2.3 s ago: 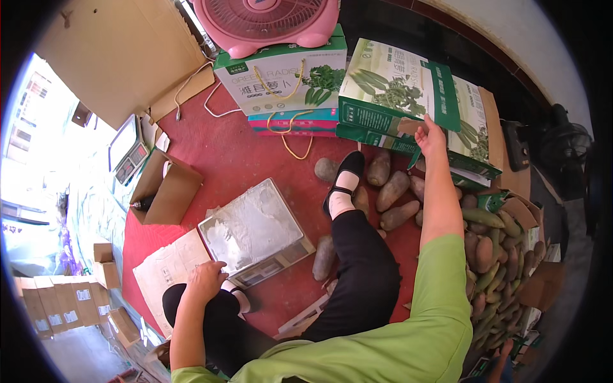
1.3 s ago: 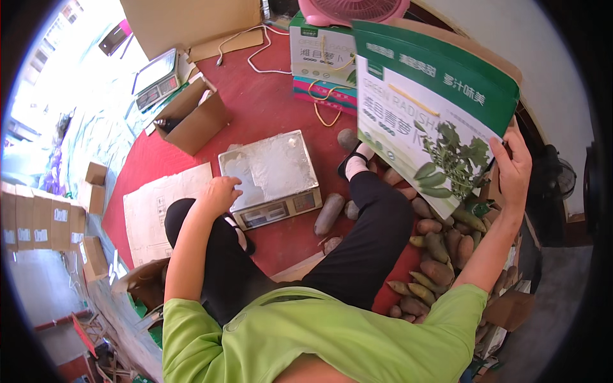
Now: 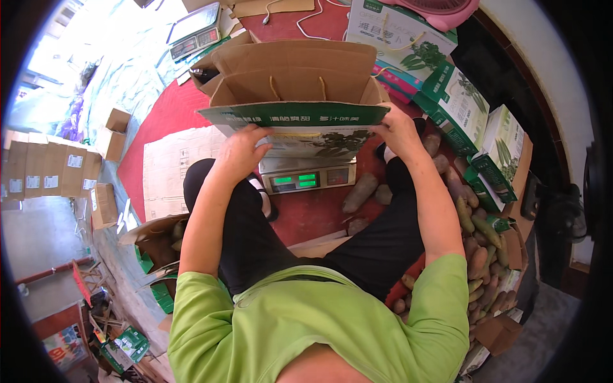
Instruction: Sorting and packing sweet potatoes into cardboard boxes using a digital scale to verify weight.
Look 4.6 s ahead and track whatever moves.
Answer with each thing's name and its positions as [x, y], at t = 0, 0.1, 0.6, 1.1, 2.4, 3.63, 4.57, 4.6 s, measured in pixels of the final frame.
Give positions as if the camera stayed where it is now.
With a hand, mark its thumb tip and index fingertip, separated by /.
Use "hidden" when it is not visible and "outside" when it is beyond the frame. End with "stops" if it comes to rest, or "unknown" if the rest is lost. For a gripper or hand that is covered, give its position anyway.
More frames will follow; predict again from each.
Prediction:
green and white carton with yellow handles: [295, 103] [295, 103] [300, 101] [301, 103] [309, 119] [302, 105] [292, 112] [291, 111]
oblong brown sweet potato: hidden hidden hidden hidden [388, 222] [447, 177] hidden hidden
left hand: [268, 145]/[270, 131] [267, 147]/[270, 133] [245, 132]/[243, 115] [248, 137]/[249, 123] [243, 128]/[248, 111] [252, 143]/[256, 135] [250, 138]/[252, 131] [248, 138]/[250, 131]
right hand: [373, 129]/[368, 116] [374, 127]/[371, 114] [385, 130]/[380, 121] [437, 122]/[433, 112] [389, 240]/[397, 237] [432, 193]/[449, 177] [345, 109]/[338, 92] [346, 102]/[340, 87]

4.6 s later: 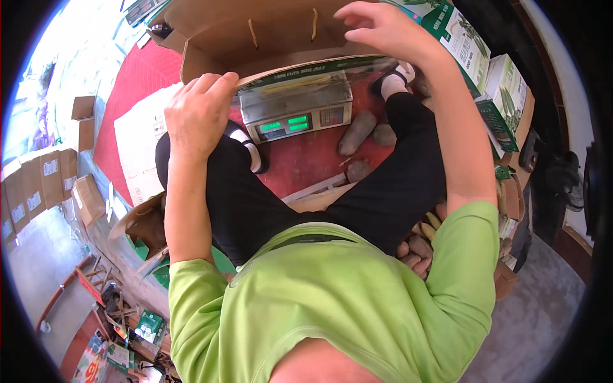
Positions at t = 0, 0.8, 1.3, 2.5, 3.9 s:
green and white carton with yellow handles: [283, 46] [286, 46] [287, 44] [285, 38] [291, 29]
black bottle: [161, 29] [170, 23] [179, 27] hidden hidden
left hand: [229, 87]/[231, 77] [161, 42]/[158, 32] [167, 38]/[170, 23] [174, 36]/[169, 36] [161, 76]/[165, 64]
right hand: [351, 33]/[342, 17] [397, 51]/[391, 57] [397, 57]/[390, 51] [392, 47]/[388, 47] [408, 54]/[404, 45]

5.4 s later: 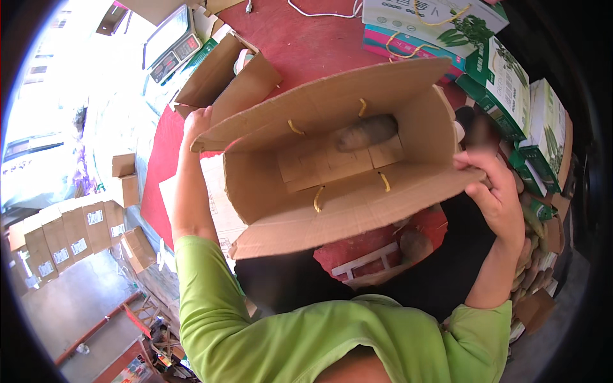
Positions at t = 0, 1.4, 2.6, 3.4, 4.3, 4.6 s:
green and white carton with yellow handles: [340, 158] [344, 165] [330, 140] [348, 160] [345, 178] [338, 174]
long yellow-green sweet potato: hidden hidden hidden hidden [476, 233] [522, 191]
left hand: [210, 107]/[209, 112] [260, 220]/[254, 211] [240, 207]/[231, 197] [256, 225]/[253, 217] [279, 226]/[274, 220] [277, 230]/[275, 224]
right hand: [465, 191]/[463, 159] [467, 216]/[468, 212] [439, 259]/[445, 254] [446, 265]/[446, 263] [478, 236]/[485, 227] [540, 212]/[550, 196]

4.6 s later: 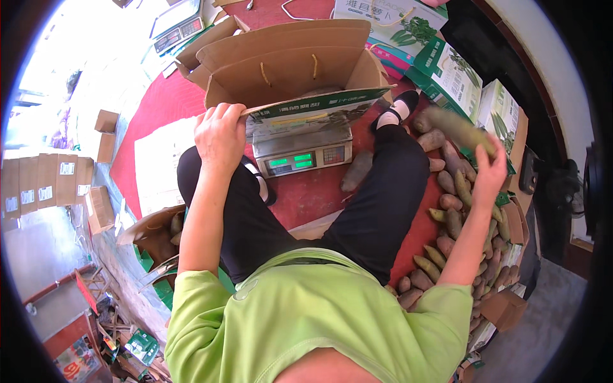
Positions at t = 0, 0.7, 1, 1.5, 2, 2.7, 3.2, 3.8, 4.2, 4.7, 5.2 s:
green and white carton with yellow handles: [292, 79] [286, 77] [302, 88] [312, 96] [292, 86] [291, 98] [304, 98] [302, 97] [301, 99] [302, 99] [292, 85]
long yellow-green sweet potato: [458, 130] [315, 85] hidden hidden hidden hidden hidden hidden hidden hidden hidden
large reddish-brown sweet potato: [388, 287] [388, 287] [388, 287] [388, 287] [388, 287] [378, 277] [386, 278] [451, 169] [327, 65] hidden hidden
left hand: [242, 116]/[241, 109] [241, 115]/[243, 107] [240, 113]/[241, 104] [234, 105]/[231, 97] [220, 101]/[211, 93] [222, 106]/[218, 98] [237, 109]/[238, 102] [240, 111]/[242, 104] [242, 109]/[243, 102] [241, 111]/[240, 104] [225, 102]/[217, 92]
right hand: [481, 146]/[488, 134] [325, 63]/[327, 57] [410, 78]/[408, 72] [403, 257]/[403, 256] [370, 292]/[373, 291] [350, 287]/[352, 274] [368, 279]/[375, 270] [459, 184]/[476, 173] [354, 49]/[372, 23] [408, 97]/[413, 85] [394, 281]/[396, 281]

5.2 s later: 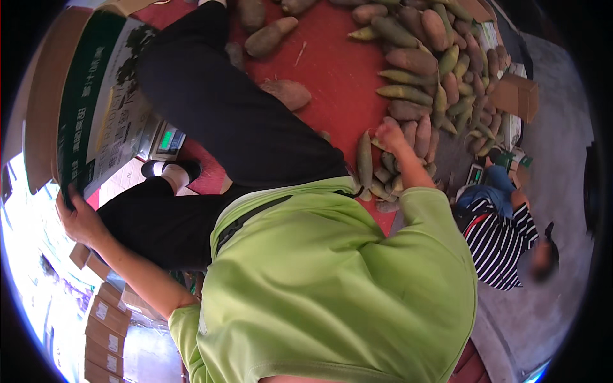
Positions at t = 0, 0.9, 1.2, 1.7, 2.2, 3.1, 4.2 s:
green and white carton with yellow handles: [91, 103] [85, 103] [83, 110] [89, 114] [87, 122] [84, 115] [85, 109]
tapered green sweet potato: [364, 160] [358, 152] [349, 129] outside [57, 162] hidden hidden
short brown sweet potato: hidden [341, 176] hidden hidden hidden hidden [345, 113]
right hand: [375, 131]/[379, 129] [352, 177]/[367, 167] [347, 153]/[358, 141] outside [68, 123]/[56, 120] [341, 138]/[349, 125] [341, 110]/[353, 94]

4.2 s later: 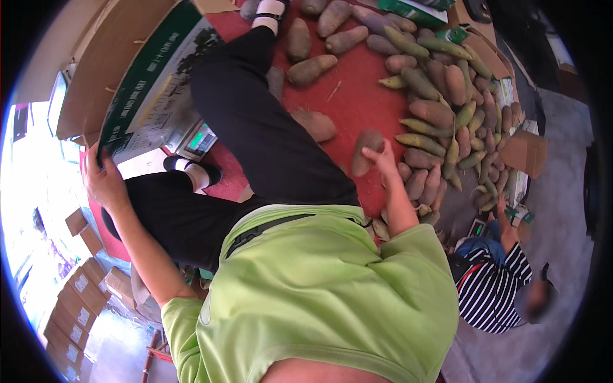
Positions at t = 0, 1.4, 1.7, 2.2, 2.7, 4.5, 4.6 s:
green and white carton with yellow handles: [139, 81] [143, 97] [146, 100] [146, 100] [148, 99] [143, 98] [142, 102]
short brown sweet potato: [366, 153] hidden hidden hidden hidden [113, 122] hidden
right hand: [363, 150]/[376, 137] [315, 41]/[313, 33] [386, 166]/[391, 155] [393, 207]/[397, 197] [412, 174]/[415, 170] unknown

